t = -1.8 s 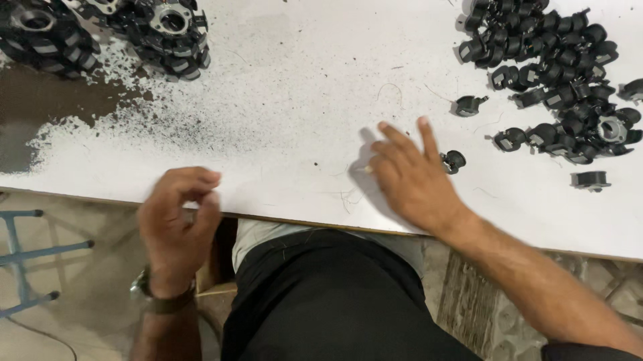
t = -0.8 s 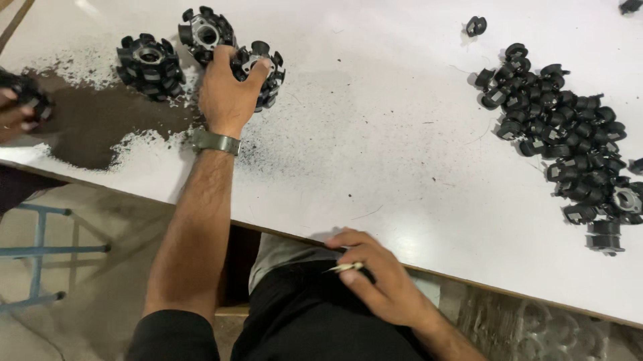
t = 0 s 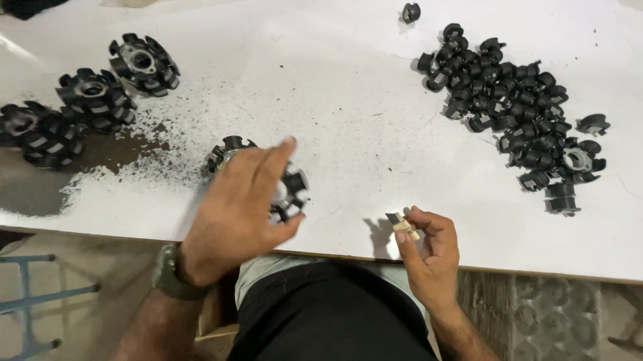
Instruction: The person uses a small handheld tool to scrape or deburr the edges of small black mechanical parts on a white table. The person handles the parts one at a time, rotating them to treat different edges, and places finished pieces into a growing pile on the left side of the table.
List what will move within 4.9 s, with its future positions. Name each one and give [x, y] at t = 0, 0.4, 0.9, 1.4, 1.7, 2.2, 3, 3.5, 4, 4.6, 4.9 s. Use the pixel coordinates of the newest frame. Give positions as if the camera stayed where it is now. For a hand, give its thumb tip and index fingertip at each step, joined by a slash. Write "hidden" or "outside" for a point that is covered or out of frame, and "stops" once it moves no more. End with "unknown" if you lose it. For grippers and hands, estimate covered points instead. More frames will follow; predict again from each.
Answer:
small scraper blade with cream handle: [403, 226] [402, 219] [358, 200] [356, 200] [355, 198] [369, 220] [357, 240] [361, 240] [362, 241] [360, 243] [363, 237]
black stator with silver hub: [277, 193] [329, 226] [333, 224] [332, 226] [334, 228] [332, 229] [334, 234] stops
black stator with silver hub: [227, 159] [238, 185] stops
left hand: [298, 216]/[284, 140] [345, 254]/[342, 206] [334, 230]/[326, 215] [324, 236]/[322, 218] [332, 229]/[329, 215] [336, 231]/[334, 219] [340, 242]/[337, 233] [336, 236]/[330, 233] [335, 235]/[330, 229] [336, 241]/[331, 235] [341, 235]/[336, 228]
right hand: [400, 233]/[411, 216] [409, 238]/[401, 232] [354, 223]/[354, 208] [351, 222]/[352, 208] [351, 221]/[352, 207] [362, 230]/[366, 215] [354, 242]/[355, 232] [354, 242]/[358, 232] [354, 242]/[357, 231] [352, 244]/[353, 234] [356, 241]/[361, 230]

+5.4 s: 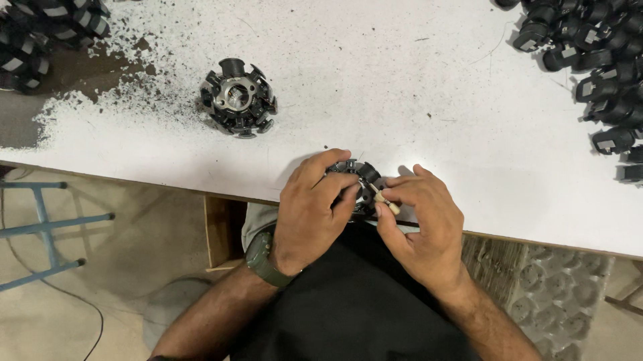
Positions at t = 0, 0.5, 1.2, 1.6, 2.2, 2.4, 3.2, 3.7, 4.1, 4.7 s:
small scraper blade with cream handle: [387, 202] [386, 202] [388, 204] [386, 203] [387, 204] [387, 205] [388, 190] [386, 181] [380, 198] [378, 199]
left hand: [354, 190]/[352, 178] [353, 191]/[352, 181] [359, 191]/[351, 183] [356, 193]/[352, 183] [348, 192]/[344, 191] [348, 189]/[344, 190] [348, 181]/[346, 172] [349, 195]/[353, 179] [346, 185]/[344, 176] [341, 189]/[337, 184]
right hand: [378, 204]/[388, 194] [375, 199]/[379, 190] [382, 205]/[391, 197] [376, 204]/[385, 195] [376, 203]/[381, 194] [375, 200]/[380, 193] [377, 188]/[385, 180] [377, 184]/[384, 175] [369, 197]/[374, 188] [369, 199]/[373, 190]

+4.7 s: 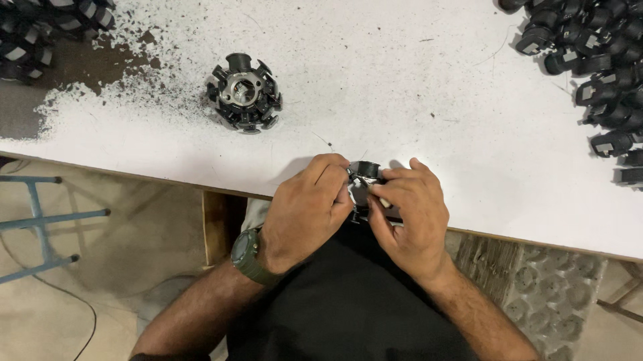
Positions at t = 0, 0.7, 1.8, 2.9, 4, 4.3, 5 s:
small scraper blade with cream handle: [381, 198] [506, 130] [380, 186] [374, 196] [389, 190] [379, 184] [381, 176]
black stator with silver hub: [360, 192] [471, 88] [506, 55] stops
black stator with silver hub: [243, 91] [243, 91] [340, 184] [347, 186] stops
left hand: [344, 187]/[340, 182] [286, 107]/[208, 29] [306, 199]/[295, 189] [352, 191]/[349, 179] [336, 177]/[326, 166] [343, 173]/[337, 159] [334, 174]/[336, 166]
right hand: [371, 197]/[376, 188] [498, 136]/[518, 127] [373, 188]/[379, 179] [366, 198]/[369, 184] [379, 186]/[386, 179] [372, 184]/[378, 174] [372, 180]/[377, 169]

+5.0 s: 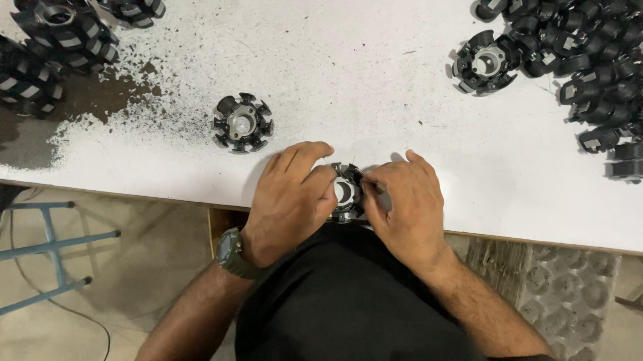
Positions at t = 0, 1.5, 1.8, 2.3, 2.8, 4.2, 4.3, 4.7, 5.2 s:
small scraper blade with cream handle: [375, 183] [413, 184] [495, 124] [388, 189] [365, 186] [365, 192] stops
black stator with silver hub: [342, 192] [398, 190] [481, 136] [488, 135] stops
black stator with silver hub: [242, 122] [242, 122] [278, 129] [334, 178] stops
left hand: [329, 184]/[330, 176] [304, 167]/[273, 140] [302, 152]/[260, 86] [343, 190]/[327, 170] [337, 191]/[336, 168] [336, 182]/[331, 174] stops
right hand: [367, 188]/[370, 177] [408, 188]/[414, 181] [495, 132]/[505, 131] [389, 198]/[399, 185] [362, 193]/[363, 179] [358, 193]/[358, 179] stops

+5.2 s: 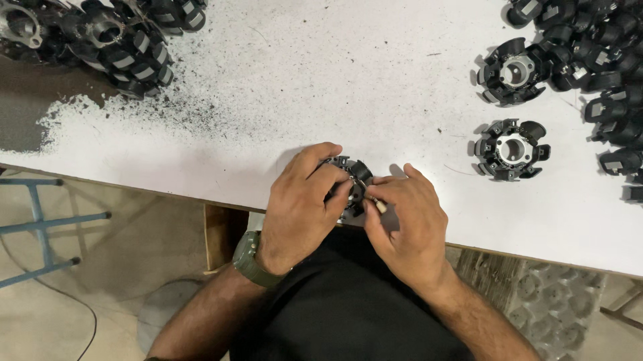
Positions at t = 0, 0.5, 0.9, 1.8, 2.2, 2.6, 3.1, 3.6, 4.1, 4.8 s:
small scraper blade with cream handle: [378, 204] [380, 202] [379, 200] [374, 191] [384, 200] [393, 193] [380, 198] [379, 210] stops
left hand: [348, 185]/[341, 177] [348, 188]/[345, 180] [348, 189]/[346, 180] [350, 186]/[351, 177] [340, 180]/[331, 180] [356, 203]/[344, 178] [339, 190]/[339, 185] [347, 191]/[341, 183] stops
right hand: [369, 203]/[373, 190] [371, 202]/[374, 189] [369, 200]/[372, 188] [369, 195]/[367, 186] [375, 199]/[377, 189] [385, 193]/[392, 183] [370, 196]/[377, 186] [366, 209]/[373, 199] stops

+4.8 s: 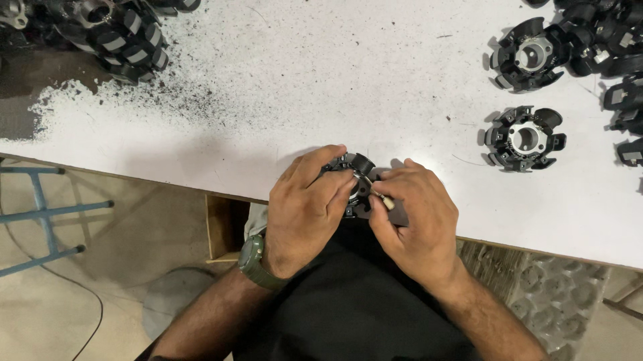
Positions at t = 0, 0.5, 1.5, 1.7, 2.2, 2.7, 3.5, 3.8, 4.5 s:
small scraper blade with cream handle: [384, 199] [384, 196] [383, 192] [385, 193] [386, 198] [387, 195] [385, 193] [387, 194] [397, 202]
left hand: [352, 183]/[347, 174] [352, 185]/[348, 176] [346, 184]/[346, 171] [351, 184]/[345, 180] [355, 181]/[348, 172] [354, 181]/[347, 172] [348, 183]/[347, 173] [349, 183]/[347, 174] [325, 167]/[312, 148]
right hand: [372, 197]/[378, 186] [373, 195]/[379, 185] [373, 193]/[376, 179] [374, 192]/[379, 181] [374, 196]/[378, 186] [374, 191]/[379, 181] [375, 191]/[375, 181] [375, 193]/[378, 183] [384, 199]/[393, 190]

